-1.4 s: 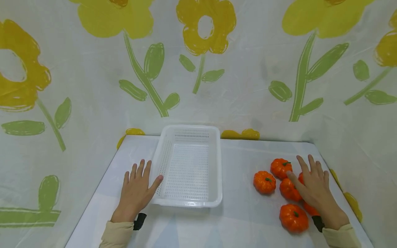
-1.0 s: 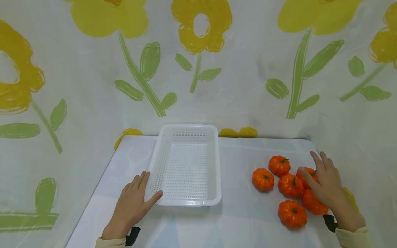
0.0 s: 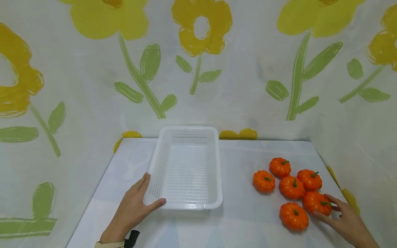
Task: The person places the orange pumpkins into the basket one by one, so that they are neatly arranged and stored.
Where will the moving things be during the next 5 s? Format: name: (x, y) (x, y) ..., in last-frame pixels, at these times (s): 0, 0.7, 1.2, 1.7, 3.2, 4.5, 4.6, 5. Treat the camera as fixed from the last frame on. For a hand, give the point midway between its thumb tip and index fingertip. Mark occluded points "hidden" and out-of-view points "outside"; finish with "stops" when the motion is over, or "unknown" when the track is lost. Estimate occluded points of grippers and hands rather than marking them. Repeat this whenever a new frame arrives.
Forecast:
small orange pumpkin: (316, 204) (319, 188) (245, 153) (204, 138) (179, 150) stops
right hand: (320, 204) (321, 187) (248, 154) (204, 138) (179, 147) (288, 175) (295, 182) (295, 205)

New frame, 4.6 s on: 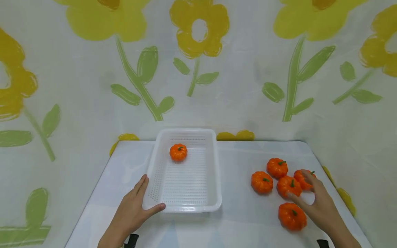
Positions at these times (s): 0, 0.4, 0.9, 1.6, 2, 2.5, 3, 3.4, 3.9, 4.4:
small orange pumpkin: (292, 216) (292, 216) (293, 216) (271, 185) (250, 167) (231, 152) (215, 140) (204, 141) (198, 147) (198, 153)
right hand: (293, 182) (293, 205) (288, 214) (269, 183) (249, 166) (230, 152) (212, 140) (201, 141) (196, 148) (196, 153)

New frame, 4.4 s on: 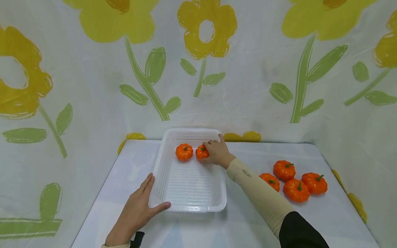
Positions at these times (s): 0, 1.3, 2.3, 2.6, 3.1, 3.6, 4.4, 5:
small orange pumpkin: (315, 184) (315, 184) (315, 184) (315, 184) (313, 183) (313, 182) (307, 166) (266, 156)
right hand: (201, 153) (259, 150) (326, 181) (323, 182) (319, 181) (320, 180) (312, 166) (270, 155)

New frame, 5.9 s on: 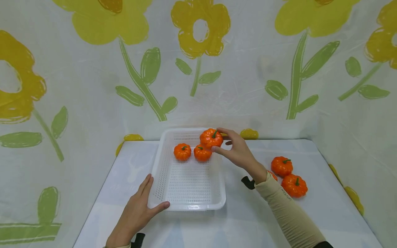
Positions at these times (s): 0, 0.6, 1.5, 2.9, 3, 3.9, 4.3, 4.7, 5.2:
small orange pumpkin: (212, 139) (184, 138) (175, 166) (177, 172) stops
right hand: (213, 139) (185, 138) (175, 166) (174, 165) (175, 164) (203, 160) (223, 156) (250, 158) (280, 168)

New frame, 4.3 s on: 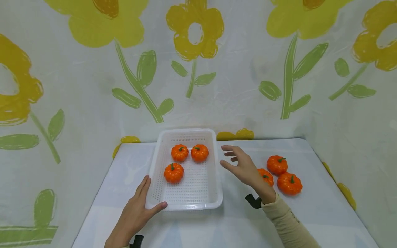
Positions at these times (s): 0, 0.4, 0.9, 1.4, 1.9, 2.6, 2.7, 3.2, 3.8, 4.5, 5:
small orange pumpkin: (290, 184) (290, 184) (290, 184) (290, 184) (290, 184) (289, 183) (290, 183) (289, 183) (286, 181) (282, 175) (264, 164)
right hand: (220, 155) (245, 157) (275, 166) (282, 172) (289, 175) (291, 182) (291, 182) (291, 182) (290, 180) (285, 175) (267, 163)

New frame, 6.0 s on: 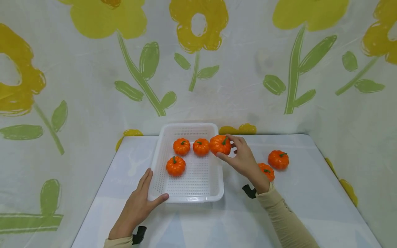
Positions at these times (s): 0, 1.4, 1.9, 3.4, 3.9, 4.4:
small orange pumpkin: (220, 145) (198, 151) (199, 157) (201, 164) stops
right hand: (219, 144) (197, 152) (195, 158) (199, 155) (237, 155) (265, 175)

